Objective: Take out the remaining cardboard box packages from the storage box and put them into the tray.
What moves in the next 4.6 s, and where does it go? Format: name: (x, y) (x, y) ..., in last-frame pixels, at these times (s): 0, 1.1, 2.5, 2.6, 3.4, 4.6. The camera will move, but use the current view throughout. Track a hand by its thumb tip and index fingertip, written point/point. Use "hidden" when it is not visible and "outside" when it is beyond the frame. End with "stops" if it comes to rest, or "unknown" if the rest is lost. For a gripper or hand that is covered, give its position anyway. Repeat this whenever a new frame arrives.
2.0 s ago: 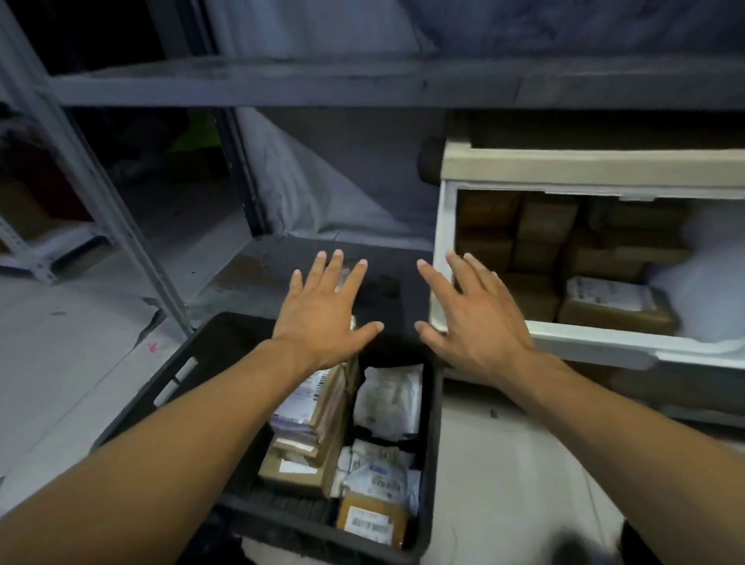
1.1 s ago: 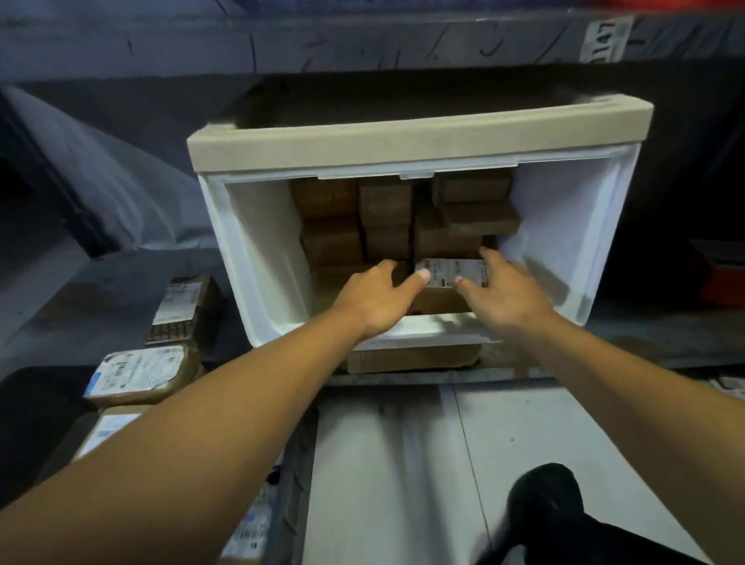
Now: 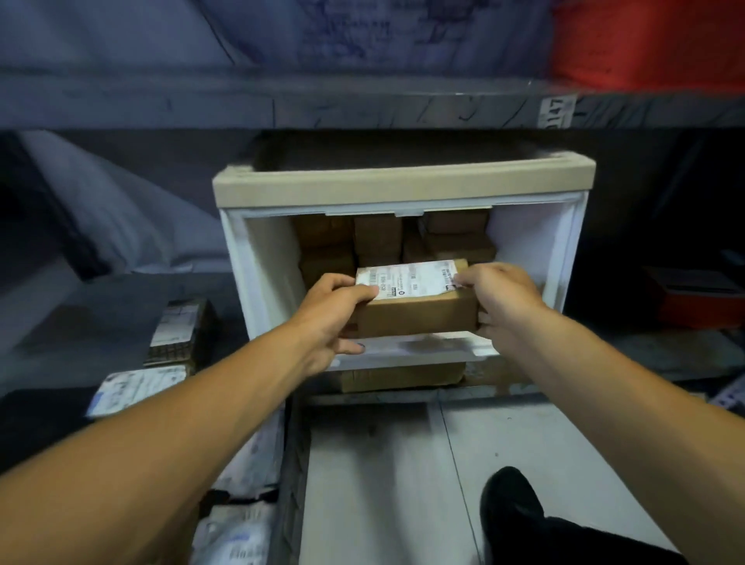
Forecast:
flat cardboard box with red-logo shipping label: (413, 298) (329, 295) (314, 303) (314, 314) (314, 304) (305, 304)
left hand: (377, 289)/(367, 282) (310, 298)/(312, 273) (277, 294)/(294, 286) (278, 297)/(295, 289) (273, 292)/(274, 261) (263, 267)/(269, 267)
right hand: (449, 279)/(456, 274) (331, 303)/(336, 308) (339, 283)/(344, 287) (347, 277)/(354, 277) (316, 313)/(360, 259) (344, 280)/(345, 268)

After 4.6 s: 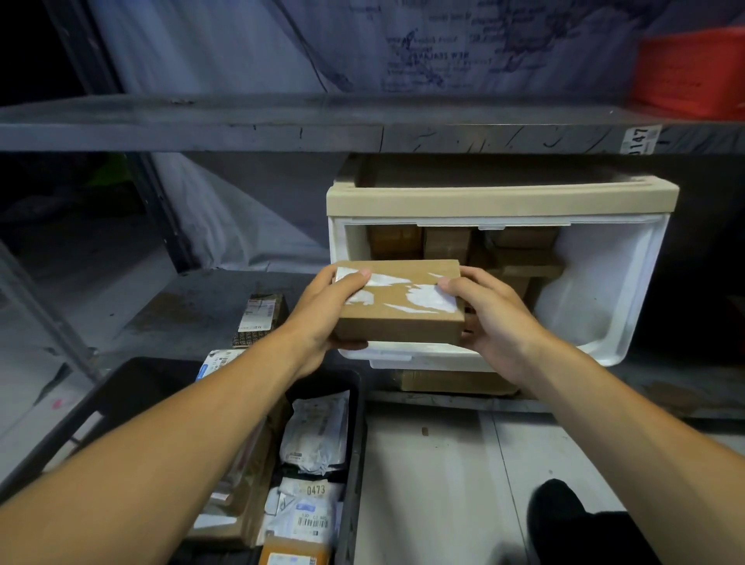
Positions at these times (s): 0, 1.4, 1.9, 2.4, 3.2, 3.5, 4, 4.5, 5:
flat cardboard box with red-logo shipping label: (398, 301) (408, 301) (387, 311) (342, 328) (133, 371) (98, 376) (85, 420) (128, 468) (163, 465)
left hand: (370, 267)/(371, 267) (388, 297)/(380, 290) (366, 288)/(368, 286) (329, 312)/(333, 298) (142, 353)/(147, 351) (112, 360)/(115, 361) (99, 412)/(97, 411) (144, 466)/(145, 450) (171, 477)/(174, 460)
right hand: (436, 282)/(434, 272) (431, 288)/(443, 305) (408, 321)/(411, 319) (371, 318)/(368, 318) (181, 357)/(185, 359) (144, 366)/(152, 367) (116, 437)/(121, 415) (150, 464)/(162, 461) (159, 506)/(178, 469)

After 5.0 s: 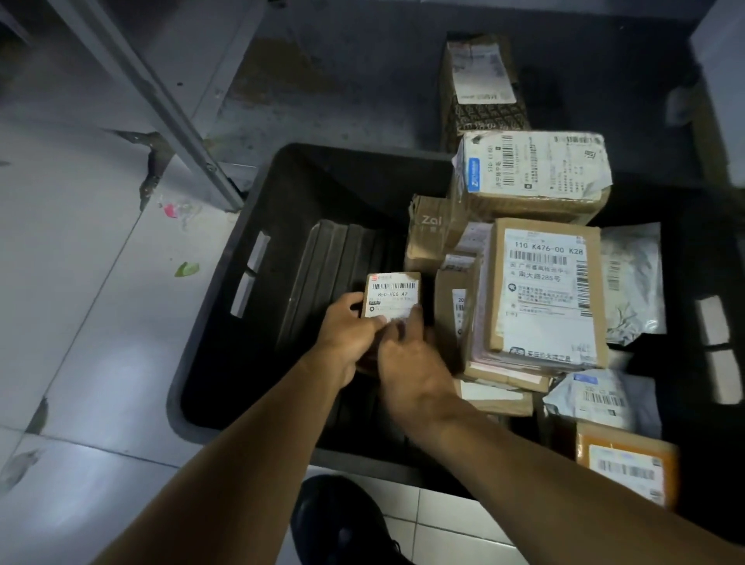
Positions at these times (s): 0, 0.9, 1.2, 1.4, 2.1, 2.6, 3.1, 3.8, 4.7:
flat cardboard box with red-logo shipping label: (390, 315) (405, 341) stops
left hand: (384, 323)/(372, 299) (324, 270)/(294, 167) (498, 240)/outside outside unknown
right hand: (399, 366)/(398, 317) (361, 319)/(355, 214) (594, 268)/outside unknown

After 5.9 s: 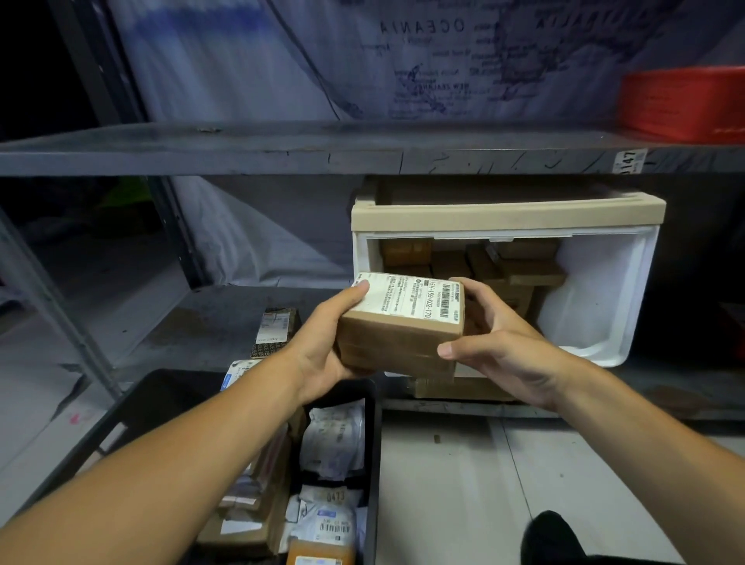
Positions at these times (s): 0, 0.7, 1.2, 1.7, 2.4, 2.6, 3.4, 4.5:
cardboard box with large white shipping label: (402, 323) (401, 302) (425, 305) (424, 326) (317, 328) (254, 336) (148, 378) (169, 423)
left hand: (369, 289)/(388, 302) (376, 309)/(360, 287) (390, 305)/(404, 320) (391, 315)/(399, 322) (292, 309)/(306, 316) (232, 315)/(248, 320) (139, 366)/(151, 369) (163, 420)/(173, 412)
right hand: (437, 358)/(440, 282) (438, 302)/(426, 304) (457, 291)/(448, 282) (442, 285)/(429, 288) (362, 305)/(350, 315) (300, 310)/(288, 327) (178, 367)/(175, 374) (181, 433)/(185, 428)

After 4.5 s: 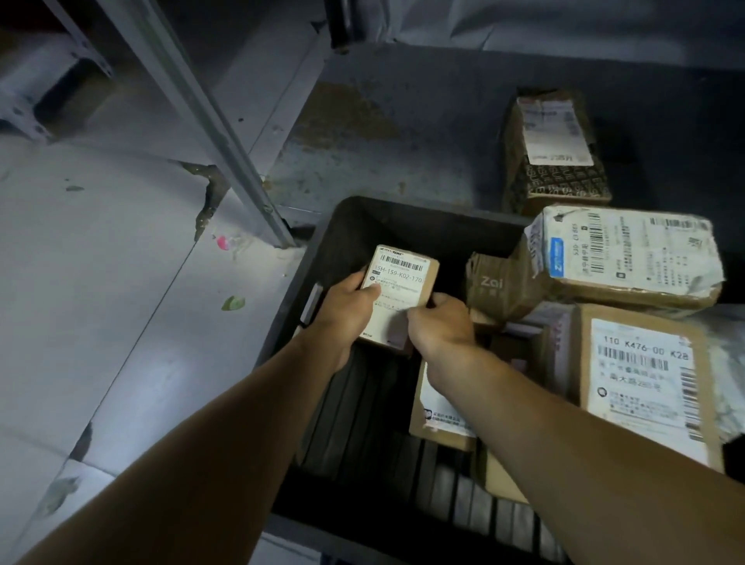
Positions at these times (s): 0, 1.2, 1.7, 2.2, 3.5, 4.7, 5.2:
cardboard box with large white shipping label: (396, 298) (379, 279) (384, 278) (394, 279) (408, 286) stops
left hand: (375, 286)/(380, 271) (365, 289)/(348, 294) (395, 315)/(400, 306) (374, 315)/(355, 269) (444, 372)/(403, 210) outside unknown
right hand: (409, 311)/(405, 300) (407, 291)/(404, 252) (403, 287)/(395, 236) (400, 314)/(419, 273) (536, 430)/(553, 230) unknown

